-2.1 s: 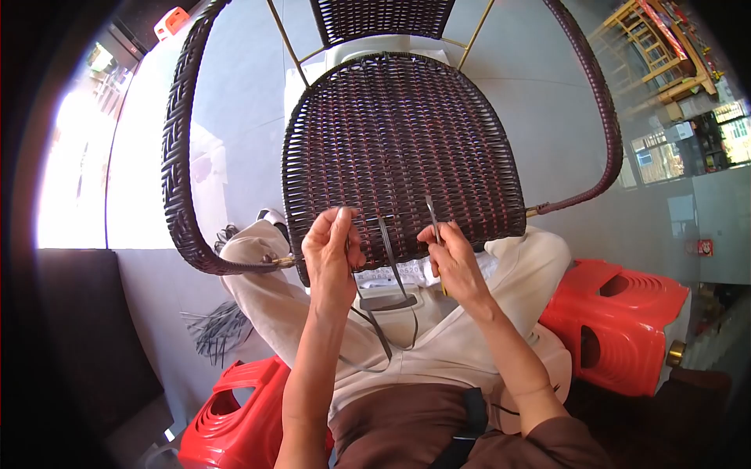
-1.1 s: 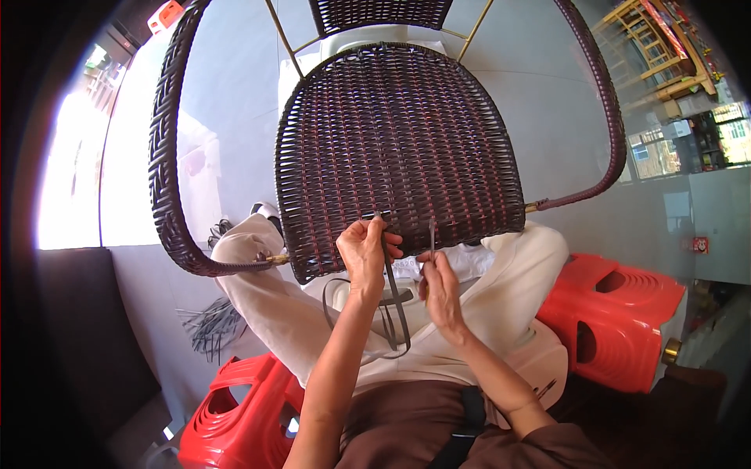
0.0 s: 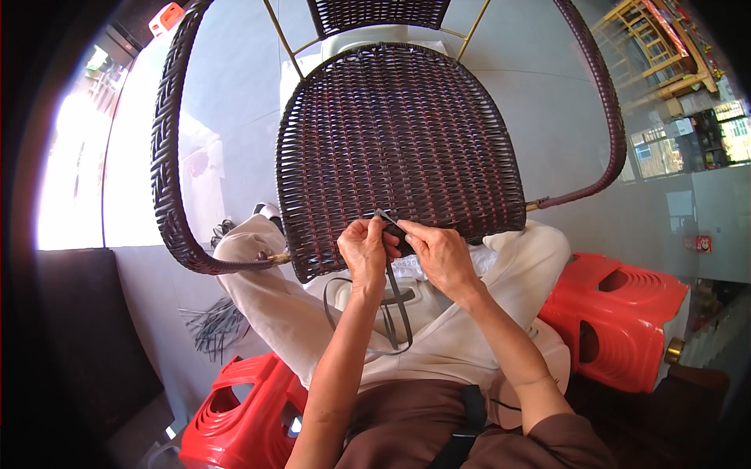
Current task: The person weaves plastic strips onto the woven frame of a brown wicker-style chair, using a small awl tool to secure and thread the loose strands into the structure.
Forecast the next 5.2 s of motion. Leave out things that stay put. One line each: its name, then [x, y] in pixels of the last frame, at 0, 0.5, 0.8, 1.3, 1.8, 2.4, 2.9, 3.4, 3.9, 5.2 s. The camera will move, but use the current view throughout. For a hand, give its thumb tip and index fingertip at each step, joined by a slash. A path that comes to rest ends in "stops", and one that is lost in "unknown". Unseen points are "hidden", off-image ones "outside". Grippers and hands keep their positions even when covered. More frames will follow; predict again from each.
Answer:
right hand: [409, 234]/[402, 221] [405, 243]/[400, 223] [402, 247]/[399, 226] [404, 248]/[401, 228] [403, 248]/[400, 230] [402, 248]/[400, 231] [401, 248]/[399, 231] [403, 246]/[400, 231] [410, 224]/[406, 216] [403, 240]/[400, 220]

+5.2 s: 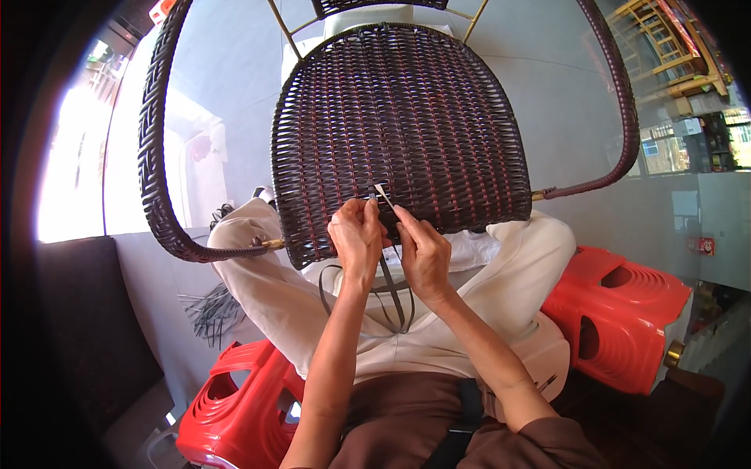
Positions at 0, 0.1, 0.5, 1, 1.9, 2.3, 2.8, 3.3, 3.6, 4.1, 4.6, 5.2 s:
yellow-handled flat screwdriver: [393, 208] [393, 208] [398, 197] [394, 200] [391, 202] [392, 202] [391, 202] [392, 202] [418, 185] [369, 158] outside [449, 96]
dark plastic weaving strip: [394, 295] [396, 296] [396, 293] [397, 294] [401, 295] [395, 294] [388, 294] [396, 284] [392, 277] [388, 269] [377, 161] [374, 155]
left hand: [372, 198]/[377, 214] [372, 197]/[377, 213] [374, 196]/[378, 212] [372, 197]/[377, 211] [374, 204]/[371, 185] [374, 196]/[360, 187] [373, 204]/[356, 202] [374, 201]/[375, 208] [376, 199]/[377, 209] [378, 202]/[377, 208] [379, 234]/[387, 236] [374, 248]/[383, 246]
right hand: [402, 227]/[399, 206] [403, 226]/[400, 206] [408, 205]/[403, 195] [400, 212]/[397, 200] [401, 218]/[400, 202] [399, 217]/[397, 200] [399, 216]/[398, 201] [400, 216]/[399, 203] [410, 193]/[415, 187] [369, 170]/[375, 164] [412, 2]/outside [458, 107]/[456, 89]

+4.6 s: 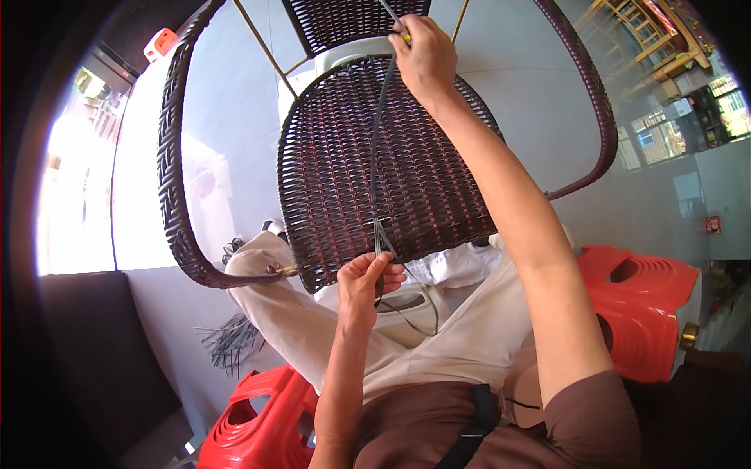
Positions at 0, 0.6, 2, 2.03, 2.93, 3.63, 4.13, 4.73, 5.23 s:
yellow-handled flat screwdriver: [400, 26] [435, 119] [444, 132] stops
dark plastic weaving strip: [374, 188] [372, 182] [375, 246] [377, 249] [372, 276] [395, 276] [387, 264] [380, 233] [385, 245]
left hand: [383, 255]/[391, 256] [380, 268]/[388, 266] [376, 274]/[375, 270] [376, 274]/[376, 270] [374, 355]/[379, 358] [435, 371]/[437, 365] [403, 340]/[414, 343] [390, 279]/[402, 279] [391, 282]/[402, 281]
right hand: [389, 35]/[400, 30] [445, 128]/[441, 111] [373, 188]/[378, 193] [372, 188]/[377, 192] [369, 183]/[375, 186] [374, 175]/[379, 182] [378, 139]/[380, 147] [369, 53]/[379, 52] [364, 186]/[378, 186]

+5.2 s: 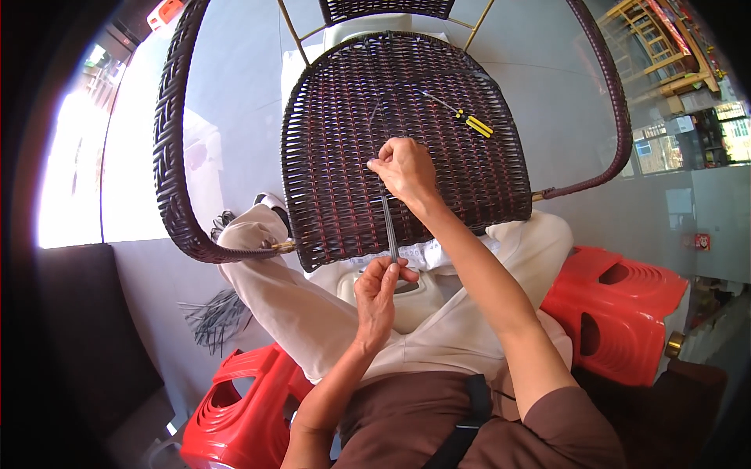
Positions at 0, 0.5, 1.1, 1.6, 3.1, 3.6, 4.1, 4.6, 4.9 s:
dark plastic weaving strip: [390, 225] [388, 217] [380, 136] [376, 106] [376, 80] [380, 79] [476, 24] [471, 187] [482, 183]
left hand: [395, 264]/[405, 264] [397, 265]/[407, 263] [391, 215]/[391, 215] [388, 203]/[380, 207] [377, 153]/[374, 160] [372, 148]/[372, 155] [442, 108]/[443, 104] [408, 316]/[409, 315] [399, 300]/[399, 297]
right hand: [372, 162]/[386, 164] [378, 171]/[378, 169] [372, 48]/[374, 52] [364, 23]/[371, 26] outside outside unknown

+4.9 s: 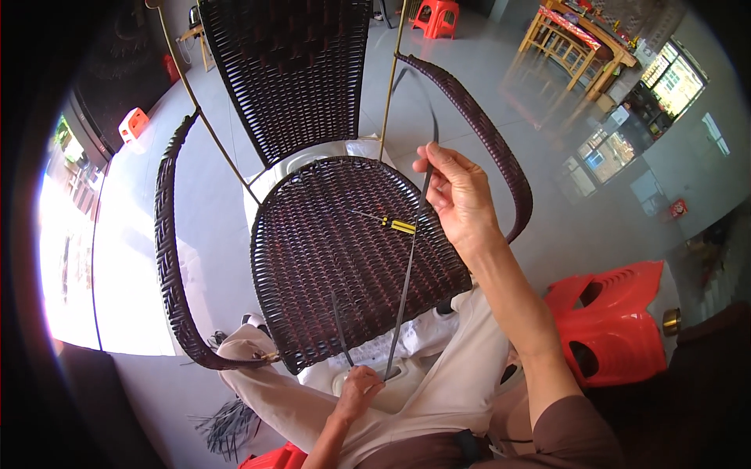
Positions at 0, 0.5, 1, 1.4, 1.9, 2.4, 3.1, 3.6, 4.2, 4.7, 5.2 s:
yellow-handled flat screwdriver: [386, 222] [386, 222] [386, 222] [386, 222] [386, 222] [386, 222] [386, 222] [386, 222] [375, 219] [359, 305] [355, 297]
dark plastic weaving strip: [407, 276] [425, 279] [431, 287] [443, 282] [369, 317] [350, 369] [346, 388] [359, 381] [374, 377] stops
left hand: [380, 386]/[380, 384] [377, 375]/[379, 372] [390, 384]/[393, 383] [380, 391]/[386, 365] [367, 341]/[356, 306] [290, 285]/[307, 276] [287, 307]/[302, 300] [327, 288]/[333, 288] [339, 302]/[328, 297] stops
right hand: [431, 146]/[423, 155] [523, 52]/[518, 54] [576, 39]/[568, 33] [429, 224]/[429, 232] [376, 354]/[377, 361] [366, 393]/[367, 398] [340, 303]/[326, 286] [354, 353]/[344, 343] [383, 228]/[378, 217] [367, 316]/[358, 299] [369, 308]/[356, 295]

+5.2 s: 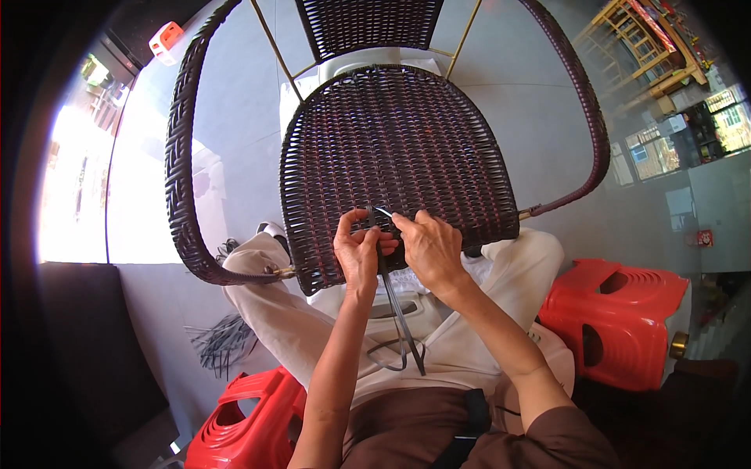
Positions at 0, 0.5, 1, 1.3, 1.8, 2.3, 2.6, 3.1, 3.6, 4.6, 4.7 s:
dark plastic weaving strip: [399, 317] [400, 318] [402, 318] [400, 319] [369, 317] [363, 320] [363, 321] [377, 322] [383, 321] [387, 319] [390, 320]
left hand: [375, 226]/[367, 213] [377, 227]/[370, 211] [374, 227]/[369, 208] [370, 226]/[368, 209] [365, 220]/[369, 207] [364, 219]/[366, 211] [364, 218]/[362, 220] [368, 213]/[371, 225] stops

